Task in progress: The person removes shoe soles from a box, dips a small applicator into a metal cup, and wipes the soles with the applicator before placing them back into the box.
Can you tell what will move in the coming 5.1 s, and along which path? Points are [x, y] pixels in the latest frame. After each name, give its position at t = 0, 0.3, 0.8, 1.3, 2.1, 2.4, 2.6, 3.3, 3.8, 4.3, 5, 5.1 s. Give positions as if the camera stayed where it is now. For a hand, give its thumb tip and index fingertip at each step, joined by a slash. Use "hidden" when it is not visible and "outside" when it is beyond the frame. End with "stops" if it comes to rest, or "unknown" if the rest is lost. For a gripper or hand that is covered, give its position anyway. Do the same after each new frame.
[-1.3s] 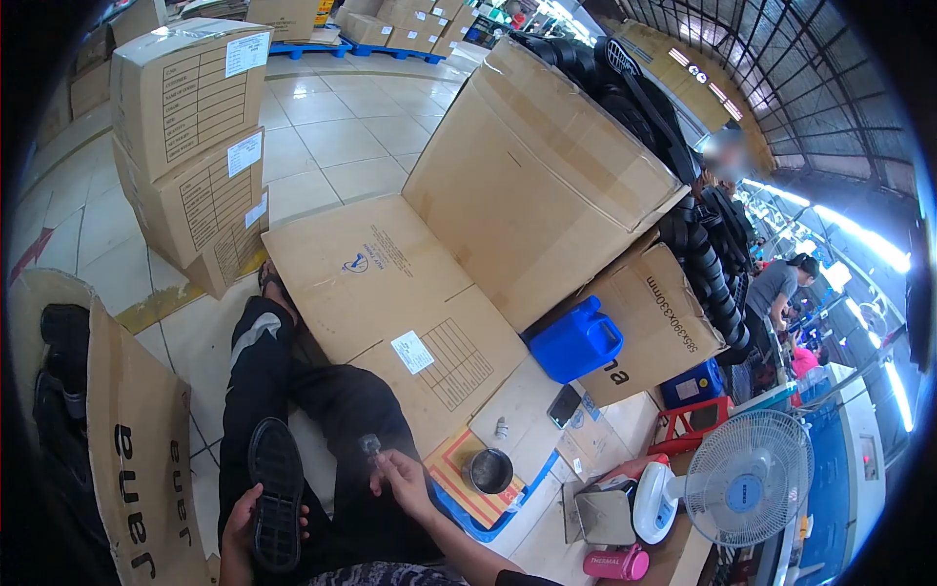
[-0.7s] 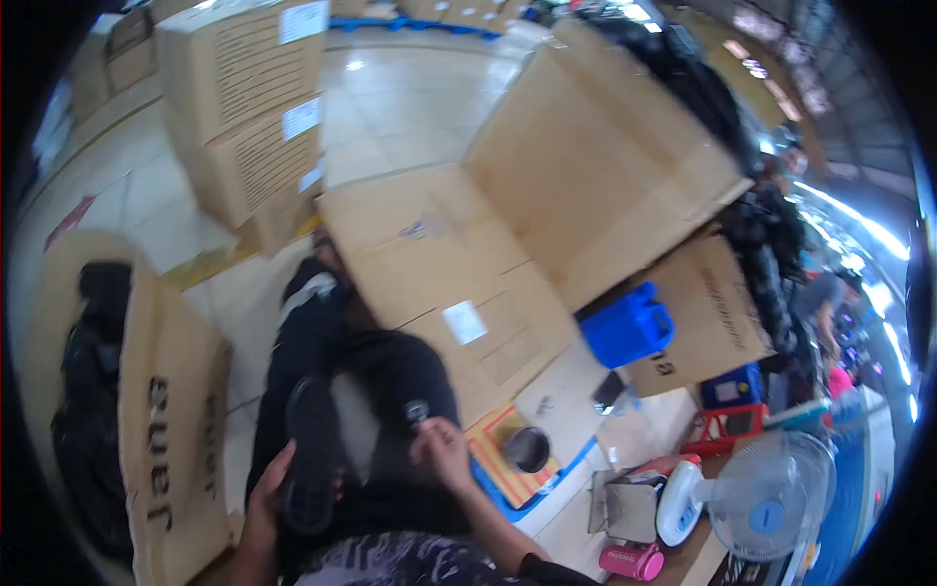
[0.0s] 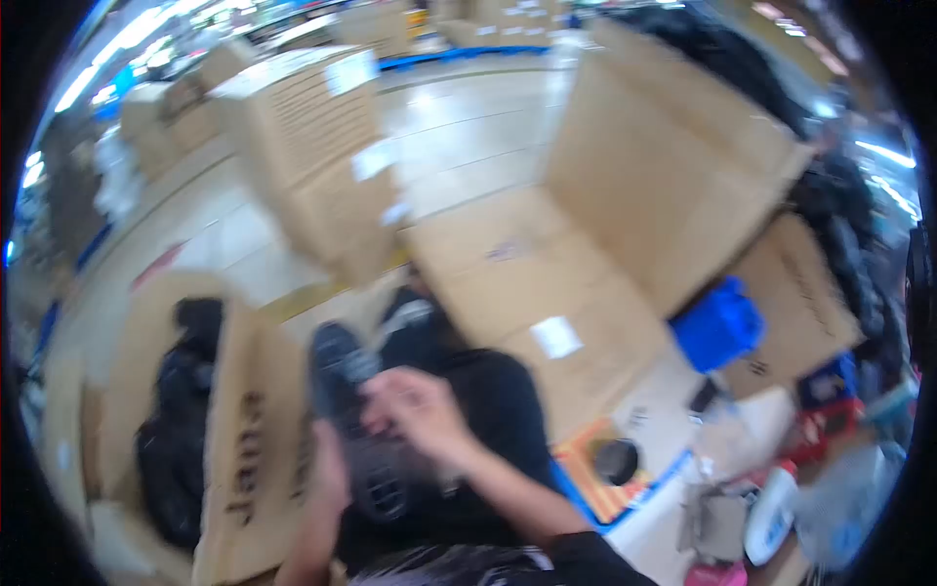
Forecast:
black rubber shoe sole: [356, 425] [387, 418] [363, 399] [351, 396] [315, 363] [349, 386] [362, 393] [298, 334] [303, 322] [300, 330] [331, 399] [287, 421]
small metal applicator with pad: [366, 375] [409, 389] [347, 373] [346, 337] [386, 484] [361, 347] [352, 321] [359, 478] [299, 389] [332, 384] [399, 475] [431, 448]
left hand: [313, 417]/[364, 408] [343, 421]/[404, 420] [295, 418]/[355, 403] [308, 418]/[343, 391] [260, 381]/[350, 373] [291, 395]/[380, 401] [288, 402]/[375, 405] [242, 368]/[333, 358] [231, 350]/[320, 333] [234, 351]/[321, 339] [219, 430]/[275, 434] [184, 449]/[228, 449]
right hand: [378, 389]/[370, 391] [416, 403]/[409, 409] [359, 383]/[346, 393] [359, 337]/[336, 352] [397, 492]/[409, 485] [385, 366]/[397, 346] [374, 335]/[382, 311] [379, 485]/[382, 471] [342, 409]/[329, 381] [369, 412]/[370, 404] [402, 480]/[394, 467] [426, 456]/[424, 444]

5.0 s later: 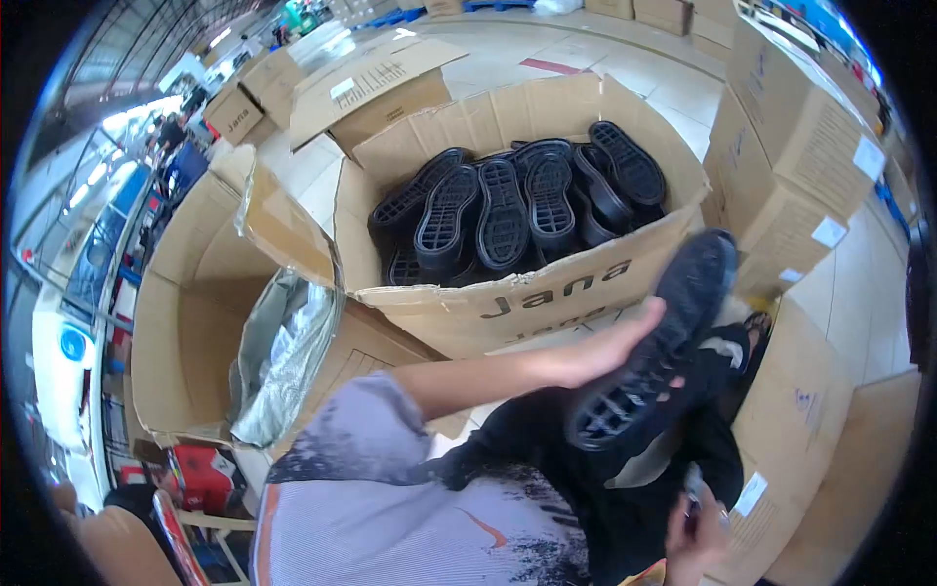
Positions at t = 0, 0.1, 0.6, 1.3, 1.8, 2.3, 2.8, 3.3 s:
black rubber shoe sole: [659, 344] [605, 307] [489, 175] hidden hidden [506, 192] stops
small metal applicator with pad: [693, 491] [724, 501] [721, 471] [732, 558] outside hidden hidden hidden
left hand: [654, 294]/[679, 355] [590, 251]/[615, 300] [473, 128]/[497, 150] [601, 251]/[610, 228] [611, 494]/[624, 492] [473, 440]/[469, 423] [509, 316]/[520, 294] [542, 257]/[551, 226]
right hand: [688, 495]/[699, 483] [714, 501]/[723, 493] [720, 475]/[730, 472] [720, 563]/[714, 563] outside outside outside [702, 580]/[701, 584]

